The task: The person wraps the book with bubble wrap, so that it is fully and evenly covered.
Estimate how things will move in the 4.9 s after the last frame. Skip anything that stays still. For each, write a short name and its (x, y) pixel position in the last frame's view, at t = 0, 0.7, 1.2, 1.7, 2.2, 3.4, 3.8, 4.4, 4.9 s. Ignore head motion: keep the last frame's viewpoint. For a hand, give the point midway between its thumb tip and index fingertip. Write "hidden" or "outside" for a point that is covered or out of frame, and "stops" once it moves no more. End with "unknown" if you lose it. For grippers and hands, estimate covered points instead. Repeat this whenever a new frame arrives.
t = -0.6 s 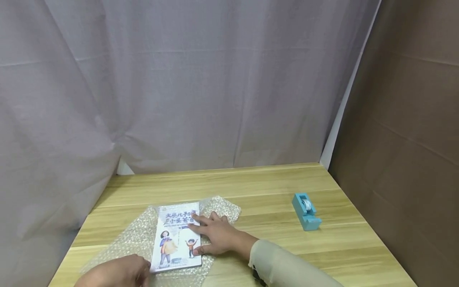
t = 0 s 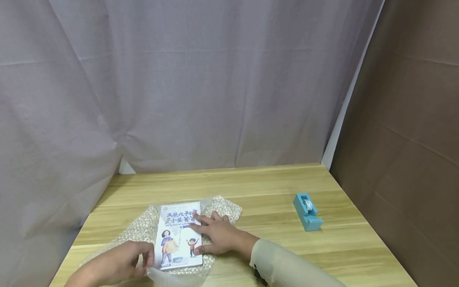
left hand: (155, 269) (174, 265) (178, 255) (177, 248) (178, 240) (180, 233) (182, 231) (184, 229) (186, 230)

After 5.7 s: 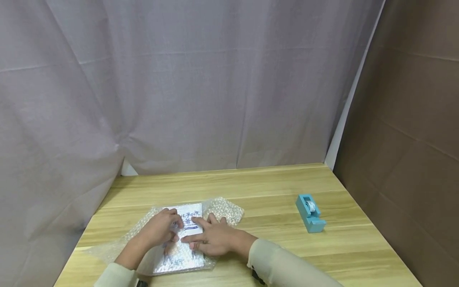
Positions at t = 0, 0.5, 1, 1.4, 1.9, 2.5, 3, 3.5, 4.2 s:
sheet of bubble wrap: (170, 241) (170, 241) (168, 240) (167, 241) (166, 241) (165, 241) (166, 240) (174, 238) (185, 238)
left hand: (189, 234) (188, 232) (170, 218) (153, 221) (140, 228) (128, 236) (132, 226) (154, 220) (178, 222)

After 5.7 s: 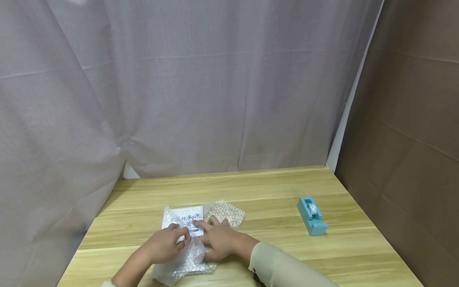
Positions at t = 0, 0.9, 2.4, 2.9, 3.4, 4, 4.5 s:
left hand: (197, 241) (196, 246) (208, 230) stops
right hand: (203, 248) (200, 246) (203, 243) (204, 242) (221, 220) (243, 208) (242, 212)

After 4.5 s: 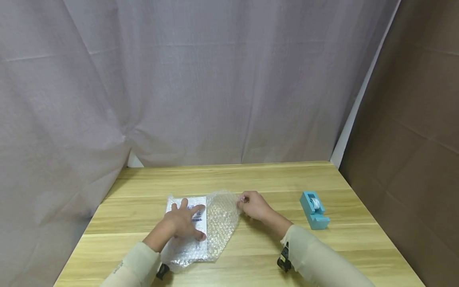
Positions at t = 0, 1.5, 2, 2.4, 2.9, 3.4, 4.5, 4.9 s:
sheet of bubble wrap: (199, 229) (189, 231) (188, 231) stops
left hand: (213, 220) (211, 221) (206, 222) (204, 222) (202, 212) (195, 211) (190, 211) (189, 212)
right hand: (245, 204) (219, 200) (216, 202) (215, 206) (208, 204) (204, 215) (208, 220) (206, 219)

